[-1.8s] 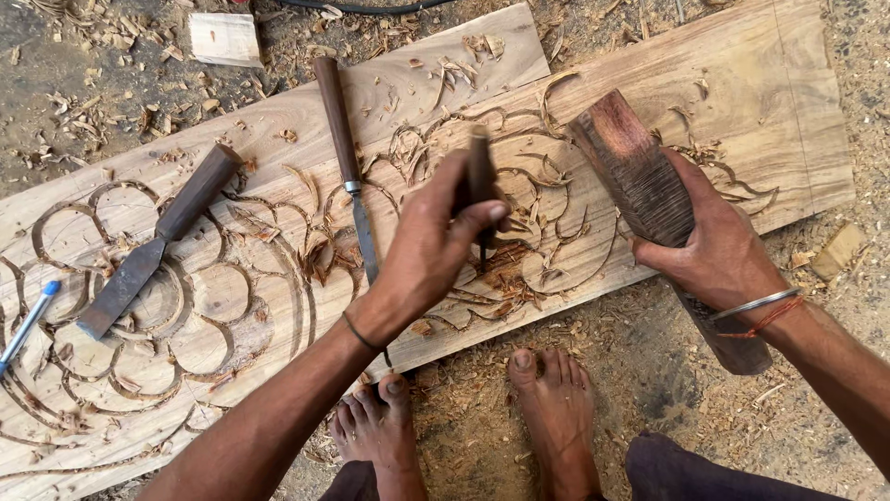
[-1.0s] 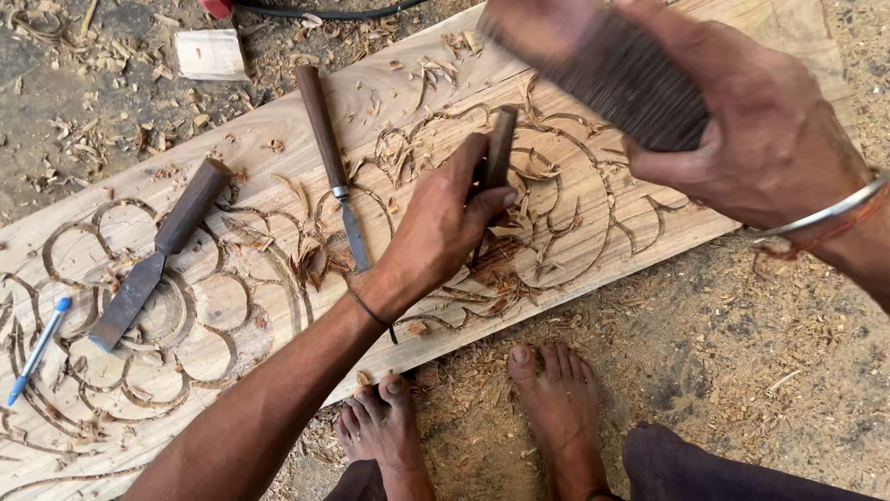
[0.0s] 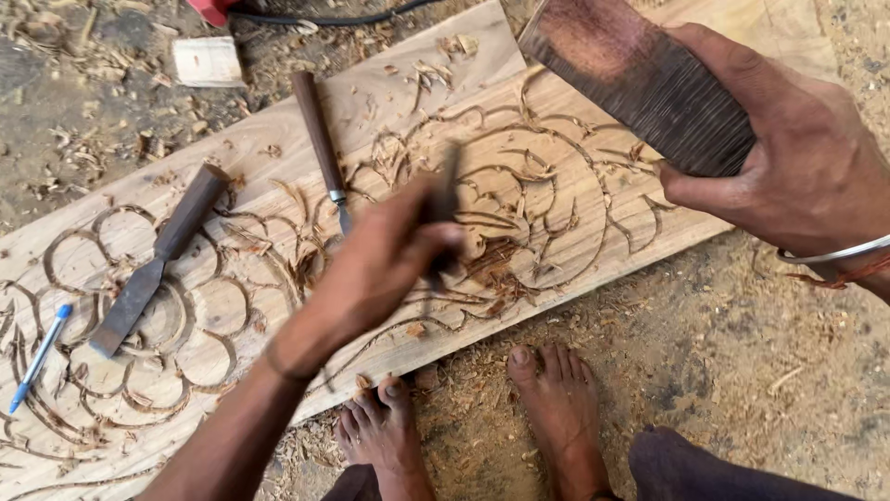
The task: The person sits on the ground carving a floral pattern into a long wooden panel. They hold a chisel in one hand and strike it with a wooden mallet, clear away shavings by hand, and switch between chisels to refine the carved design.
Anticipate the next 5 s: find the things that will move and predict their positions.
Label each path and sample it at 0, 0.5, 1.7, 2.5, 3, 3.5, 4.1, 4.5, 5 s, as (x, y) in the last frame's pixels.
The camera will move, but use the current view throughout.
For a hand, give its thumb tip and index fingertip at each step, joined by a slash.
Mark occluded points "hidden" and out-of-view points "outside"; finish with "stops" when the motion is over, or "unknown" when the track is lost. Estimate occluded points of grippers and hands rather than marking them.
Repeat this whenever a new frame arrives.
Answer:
dark wooden mallet: (702, 128) (691, 143) (698, 202) (681, 205) (686, 190) (669, 138) (668, 164) (677, 166) (665, 194)
narrow chisel with dark wooden handle: (444, 212) (446, 205) (488, 257) (457, 242) (470, 209) (486, 193) (475, 222) (452, 203) (441, 232)
left hand: (463, 221)/(463, 213) (476, 214)/(455, 187) (511, 281)/(506, 226) (497, 273)/(495, 236) (494, 230)/(493, 200) (506, 213)/(488, 189) (483, 220)/(488, 215) (480, 217)/(472, 198) (481, 238)/(485, 219)
right hand: (665, 175)/(679, 32) (658, 193)/(671, 56) (652, 239)/(704, 100) (641, 237)/(647, 157) (649, 219)/(681, 97) (644, 170)/(630, 50) (658, 199)/(630, 87) (659, 207)/(646, 89) (633, 222)/(647, 124)

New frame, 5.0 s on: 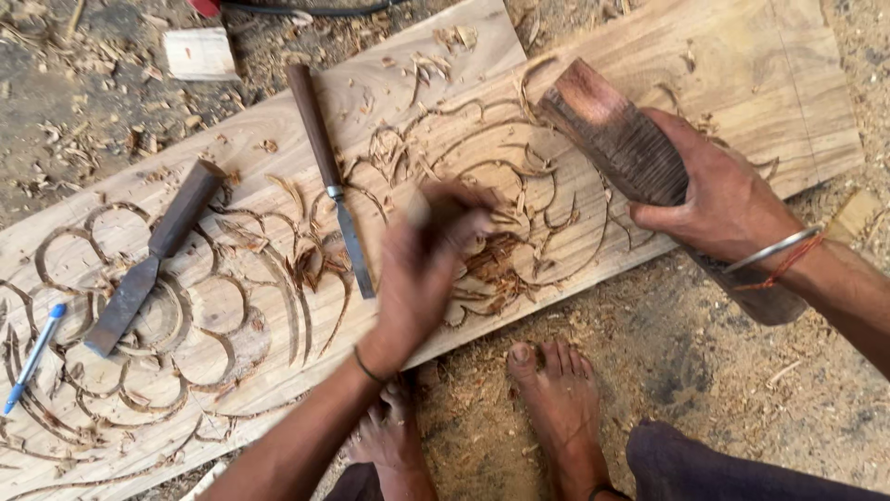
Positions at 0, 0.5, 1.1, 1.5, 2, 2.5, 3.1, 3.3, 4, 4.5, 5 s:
dark wooden mallet: (665, 186) (665, 185) (663, 184) (666, 184) (668, 185) (665, 169) (655, 158) (664, 169) stops
narrow chisel with dark wooden handle: (439, 225) (441, 242) (442, 262) (440, 238) (386, 197) (302, 200) (295, 235) stops
long flat chisel with brown handle and silver ferrule: (332, 184) (332, 184) (332, 184) (332, 184) (332, 184) (332, 184) (349, 155) (399, 172) (561, 228) (523, 205) (658, 214)
left hand: (481, 232)/(484, 212) (481, 316)/(514, 295) (477, 284)/(484, 268) (467, 253)/(473, 238) (420, 208)/(411, 185) (320, 201)/(288, 169) (361, 184)/(344, 143) (435, 250)/(450, 210) (391, 371)/(360, 370) (395, 391)/(368, 378) (406, 405)/(408, 380)
right hand: (632, 215)/(647, 116) (635, 217)/(645, 115) (637, 215)/(649, 114) (636, 216)/(652, 115) (634, 215)/(661, 120) (638, 175)/(682, 94) (593, 181)/(604, 124) (551, 242)/(551, 185) (577, 253)/(581, 234) (540, 238)/(540, 219) (694, 279)/(675, 229)

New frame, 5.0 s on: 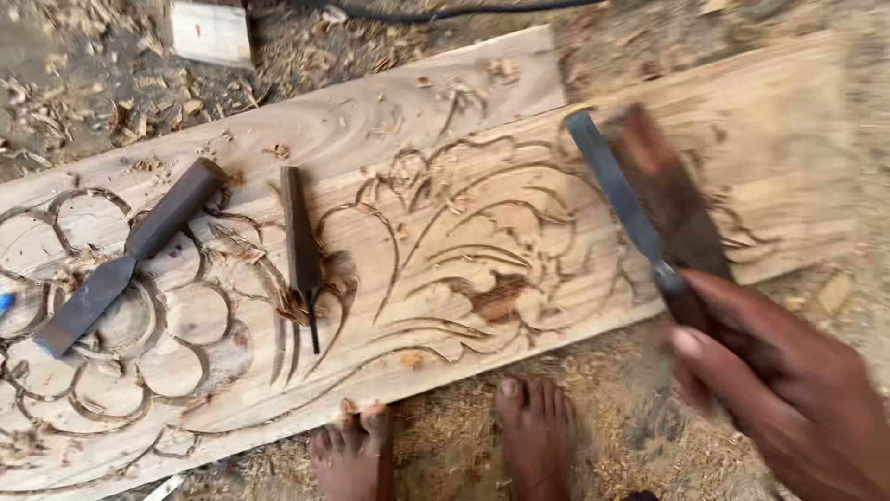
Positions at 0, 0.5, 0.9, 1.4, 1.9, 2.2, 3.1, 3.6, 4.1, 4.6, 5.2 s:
long flat chisel with brown handle and silver ferrule: (665, 276) outside outside (596, 402) (552, 355) (558, 334) (560, 360) (559, 359) stops
left hand: (377, 420)/(383, 394) (521, 350)/(535, 274) (485, 384)/(487, 329) (483, 434)/(491, 421) (532, 312)/(540, 318) (539, 293)/(547, 308) (531, 299)/(545, 320) (525, 291)/(539, 306) (518, 294)/(532, 314) (514, 290)/(525, 307) (519, 296)/(536, 318)
right hand: (693, 346)/(678, 292) outside outside (624, 457)/(614, 379) (579, 395)/(577, 352) (582, 368)/(578, 332) (588, 407)/(579, 366) (581, 400)/(575, 357) (581, 403)/(573, 361) (580, 402)/(573, 357) (579, 407)/(571, 370)

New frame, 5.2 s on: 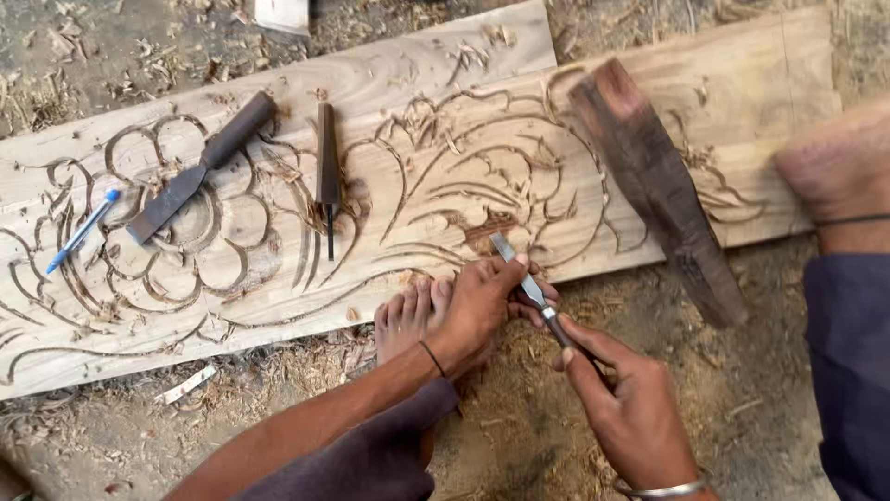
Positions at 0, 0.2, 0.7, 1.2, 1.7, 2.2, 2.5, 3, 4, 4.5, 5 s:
long flat chisel with brown handle and silver ferrule: (547, 312) (544, 310) (539, 295) (542, 297) (544, 286) (548, 300) (549, 301) (550, 297) (548, 293) stops
left hand: (521, 257)/(537, 280) (519, 255)/(534, 278) (516, 248)/(530, 262) (517, 250)/(534, 257) (517, 236)/(532, 254) (526, 247)/(543, 263) (525, 245)/(542, 261) (527, 242)/(544, 257) (529, 229)/(545, 250) (524, 231)/(541, 251) (520, 232)/(537, 252)
right hand: (568, 360)/(566, 330) (564, 356)/(561, 320) (565, 344)/(561, 311) (560, 337)/(559, 301) (566, 336)/(562, 303) (566, 347)/(563, 311) (562, 345)/(562, 309) (564, 343)/(566, 311) (559, 334)/(555, 293) stops

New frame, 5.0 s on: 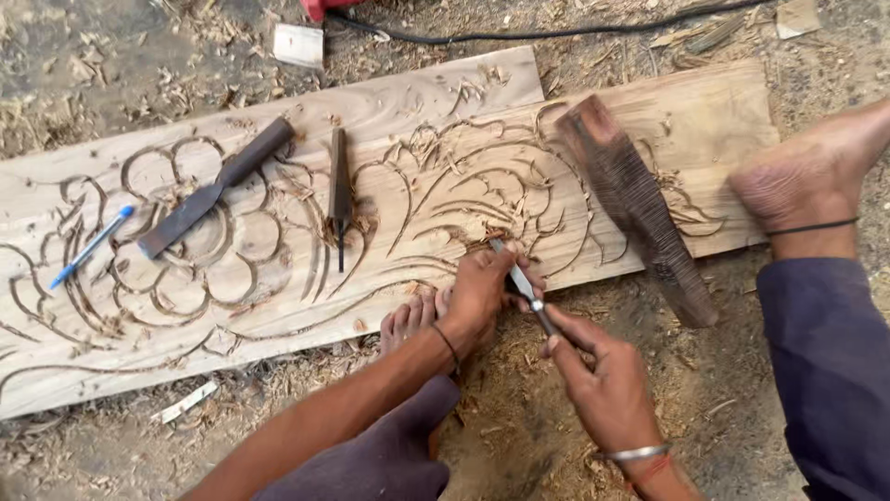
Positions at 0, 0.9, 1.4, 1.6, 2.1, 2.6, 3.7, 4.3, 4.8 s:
long flat chisel with brown handle and silver ferrule: (537, 303) (533, 316) (532, 316) (531, 324) (516, 332) (505, 332) (570, 295) (583, 284) (570, 240)
left hand: (511, 250)/(528, 268) (509, 268)/(523, 284) (507, 262)/(522, 277) (505, 264)/(520, 283) (503, 267)/(516, 291) (496, 266)/(509, 286) (467, 259)/(472, 244) (512, 289)/(519, 253) (507, 255)/(514, 233)
right hand: (551, 342)/(548, 309) (551, 349)/(541, 314) (551, 349)/(547, 317) (549, 359)/(542, 327) (526, 361)/(525, 330) (509, 364)/(510, 334) (574, 345)/(588, 304) (616, 349)/(623, 308) (627, 282)/(640, 250)

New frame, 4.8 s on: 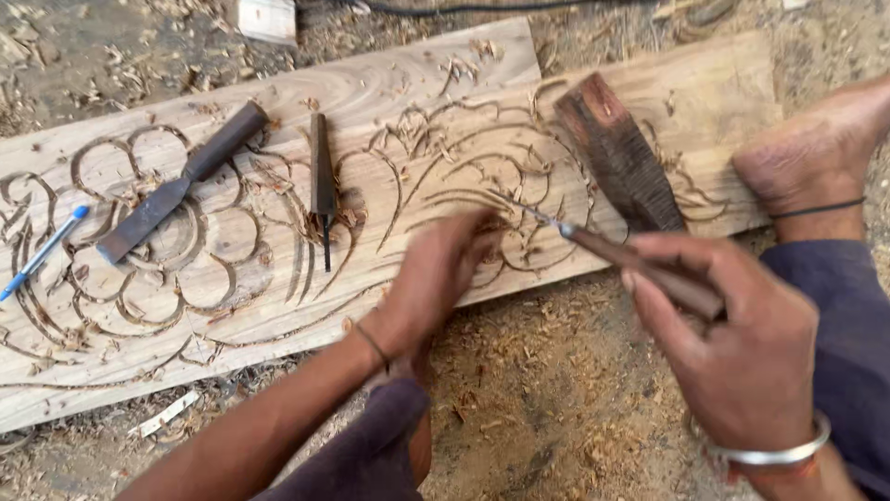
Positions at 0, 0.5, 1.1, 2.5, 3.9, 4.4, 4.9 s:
long flat chisel with brown handle and silver ferrule: (573, 232) (548, 178) (518, 208) (533, 174) hidden hidden (466, 211)
left hand: (502, 246)/(508, 222) (528, 204)/(536, 197) (502, 217)/(520, 199) (512, 200)/(531, 181) (485, 185)/(498, 187) (479, 157)/(494, 156) (469, 173)/(483, 167)
right hand: (634, 277)/(648, 243) (547, 188)/(577, 134) (570, 97)/(558, 102) (536, 71)/(513, 93) outside/(867, 10) (470, 169)/(481, 139) (552, 183)/(540, 160)

